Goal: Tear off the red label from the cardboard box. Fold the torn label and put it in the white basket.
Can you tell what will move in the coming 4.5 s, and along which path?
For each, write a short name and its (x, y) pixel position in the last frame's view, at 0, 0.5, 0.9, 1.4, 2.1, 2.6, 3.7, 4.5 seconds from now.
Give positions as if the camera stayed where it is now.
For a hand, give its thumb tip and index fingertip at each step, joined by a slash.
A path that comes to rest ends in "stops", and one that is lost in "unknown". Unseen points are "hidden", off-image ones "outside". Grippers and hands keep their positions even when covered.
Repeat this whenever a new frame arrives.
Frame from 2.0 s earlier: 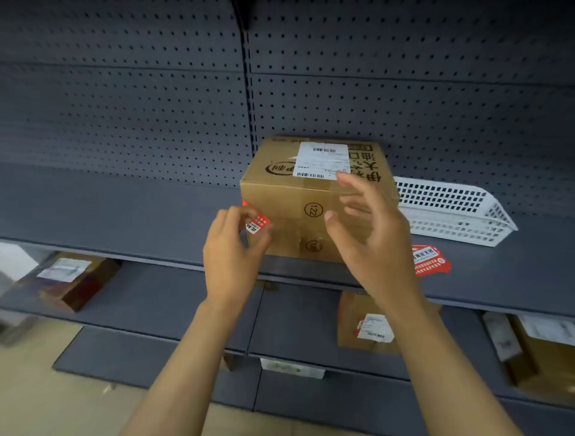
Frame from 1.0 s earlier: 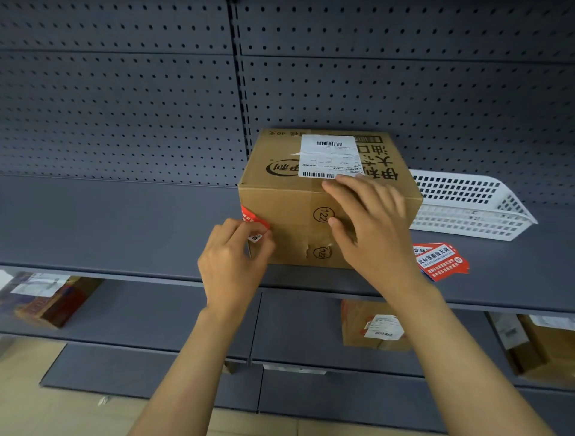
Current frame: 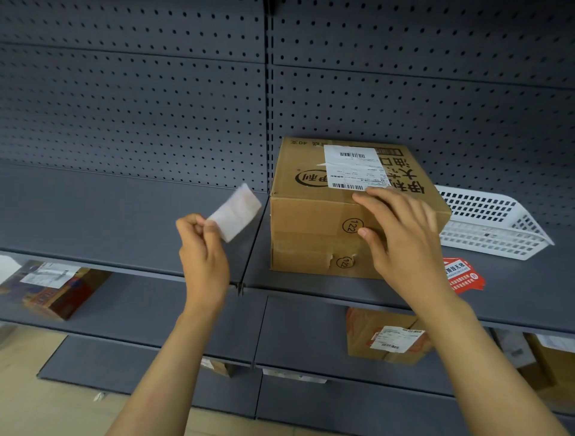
old red label: (234, 213) (248, 169) (359, 181) (495, 202) (566, 209) (540, 212) (480, 214) hidden
new red label: (459, 274) (459, 274) (459, 274) (459, 274) (459, 274) (459, 274) (464, 278) (488, 242)
left hand: (208, 224)/(211, 228) (231, 177)/(239, 182) (339, 182)/(348, 191) (485, 201)/(482, 177) (563, 207)/(547, 197) (555, 212)/(556, 206) (477, 242)/(480, 237) (496, 221)/(496, 220)
right hand: (364, 229)/(361, 196) (324, 216)/(333, 166) (393, 200)/(393, 190) (539, 203)/(539, 208) outside (563, 214)/(553, 213) (503, 202)/(486, 204) (527, 184)/(520, 174)

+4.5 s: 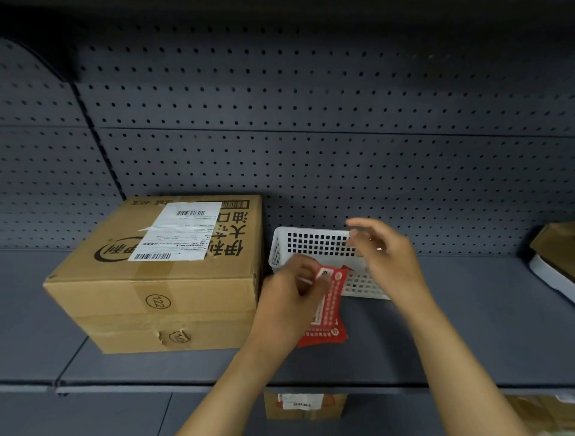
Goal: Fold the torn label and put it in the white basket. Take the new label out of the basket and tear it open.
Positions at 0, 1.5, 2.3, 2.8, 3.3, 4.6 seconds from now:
new red label: (328, 297) (134, 246) (158, 252) (119, 247) (69, 257) (48, 284)
left hand: (326, 275)/(322, 275) (106, 260)/(123, 241) (136, 269)/(147, 252) (94, 259)/(108, 253) (30, 261)/(56, 254) (8, 294)/(25, 299)
right hand: (352, 233)/(344, 223) (126, 263)/(126, 266) (158, 260)/(147, 270) (124, 255)/(112, 262) (74, 260)/(61, 272) (56, 292)/(31, 309)

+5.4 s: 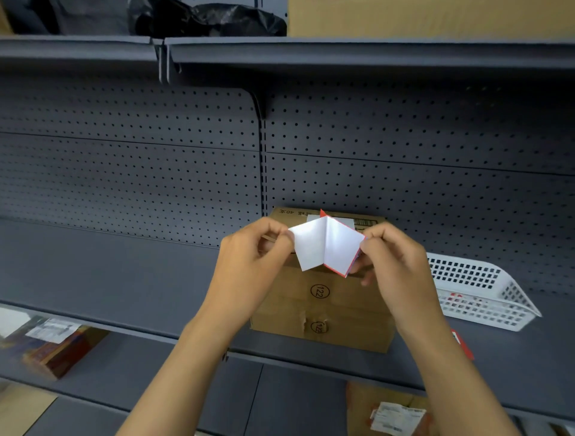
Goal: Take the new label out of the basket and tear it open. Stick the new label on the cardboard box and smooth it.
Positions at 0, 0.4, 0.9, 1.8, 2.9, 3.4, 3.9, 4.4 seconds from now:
new red label: (309, 243) (306, 234) (291, 218) (335, 216) (270, 228) (283, 268) (314, 300) (320, 316)
white backing paper with red edge: (342, 246) (362, 239) (410, 229) hidden hidden hidden hidden hidden
left hand: (286, 232)/(293, 244) (273, 225)/(280, 236) (270, 211)/(281, 219) (304, 211)/(319, 222) (235, 230)/(240, 240) (261, 261)/(256, 261) (291, 292)/(290, 287) (303, 308)/(296, 302)
right hand: (364, 243)/(358, 255) (396, 240)/(389, 248) (442, 235)/(433, 239) (448, 243)/(458, 238) (299, 222)/(296, 227) (310, 266)/(309, 273) (337, 298)/(337, 304) (340, 314)/(341, 317)

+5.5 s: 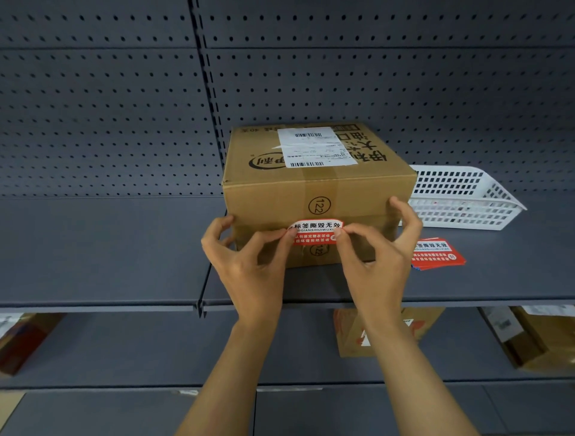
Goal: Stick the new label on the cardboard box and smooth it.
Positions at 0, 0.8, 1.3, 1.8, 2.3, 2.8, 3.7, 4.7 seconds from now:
left hand: (294, 234)/(284, 237) (300, 229)/(213, 197) (296, 215)/(223, 196) (301, 228)/(219, 193) (281, 224)/(217, 195) (283, 232)/(216, 195) (285, 236)/(219, 195) (291, 216)/(217, 189)
right hand: (339, 231)/(340, 233) (314, 230)/(388, 191) (311, 218)/(398, 189) (315, 219)/(399, 191) (328, 222)/(402, 191) (322, 228)/(394, 190) (334, 235)/(395, 187) (315, 214)/(403, 183)

